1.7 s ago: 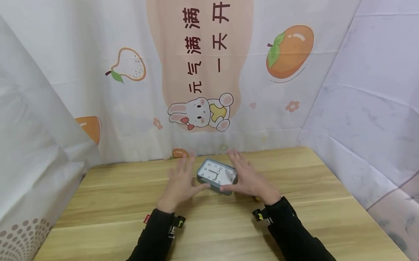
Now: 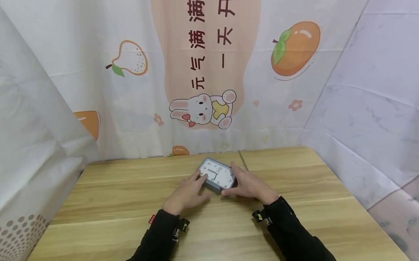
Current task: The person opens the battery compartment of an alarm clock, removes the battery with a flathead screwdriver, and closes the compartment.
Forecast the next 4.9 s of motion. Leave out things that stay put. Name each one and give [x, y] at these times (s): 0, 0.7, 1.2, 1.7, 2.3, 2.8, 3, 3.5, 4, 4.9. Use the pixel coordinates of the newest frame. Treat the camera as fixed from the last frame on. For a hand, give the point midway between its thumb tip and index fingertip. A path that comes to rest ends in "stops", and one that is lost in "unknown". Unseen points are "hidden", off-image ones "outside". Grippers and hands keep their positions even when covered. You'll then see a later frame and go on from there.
right hand: [231, 178] [231, 181] [230, 181] [230, 182] [230, 183] [230, 186] [229, 187] [232, 180] [235, 174] [232, 171]

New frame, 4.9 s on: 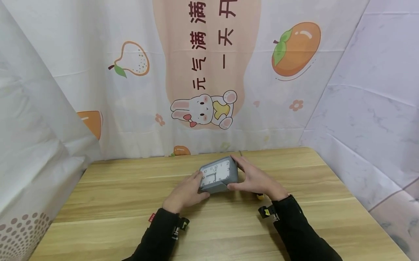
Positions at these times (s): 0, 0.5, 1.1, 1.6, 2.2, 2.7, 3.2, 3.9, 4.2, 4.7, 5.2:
left hand: [210, 184] [210, 183] [211, 186] [213, 189] [218, 183] [220, 179] [221, 176] stops

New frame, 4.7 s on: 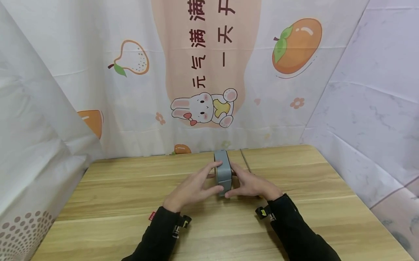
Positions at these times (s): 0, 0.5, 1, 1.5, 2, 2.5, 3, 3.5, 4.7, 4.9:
gray alarm clock: [223, 173] [222, 174] [220, 174] [219, 173] [218, 172] [219, 173] [220, 177] [219, 179] stops
left hand: [226, 176] [225, 174] [221, 174] [216, 171] [213, 166] [208, 169] [206, 175] [207, 178] [205, 183] [205, 182]

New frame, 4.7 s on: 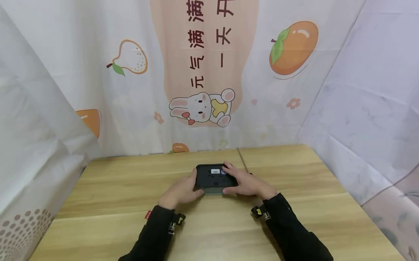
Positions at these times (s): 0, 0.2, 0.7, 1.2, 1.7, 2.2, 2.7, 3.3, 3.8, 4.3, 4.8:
left hand: [203, 182] [203, 181] [204, 181] [204, 178] [211, 180] [214, 184] [215, 184] [216, 184] [217, 187] stops

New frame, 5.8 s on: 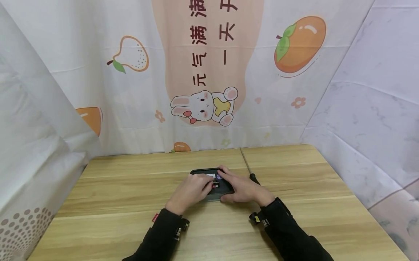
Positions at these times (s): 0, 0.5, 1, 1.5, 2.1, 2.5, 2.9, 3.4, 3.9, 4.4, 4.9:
small black battery cover: [215, 184] [213, 183] [212, 183] [213, 184] [213, 184] [213, 184] [212, 185] [208, 181] [184, 167] [175, 173] [174, 176]
left hand: [217, 184] [214, 185] [213, 183] [214, 185] [214, 185] [214, 185] [214, 186] [211, 182] [188, 170] [176, 175] [175, 179]

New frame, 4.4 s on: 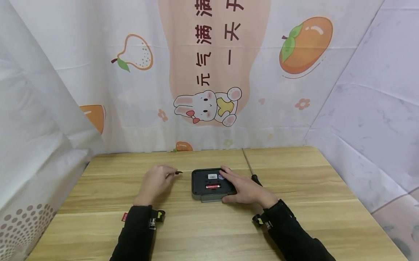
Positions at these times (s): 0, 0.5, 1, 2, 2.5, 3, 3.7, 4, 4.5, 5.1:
left hand: [178, 175] [177, 178] [177, 179] [180, 178] [204, 179] [210, 186] stops
right hand: [224, 186] [224, 186] [224, 186] [223, 186] [224, 186] [224, 186] [224, 186] [225, 186] [236, 174] [248, 173]

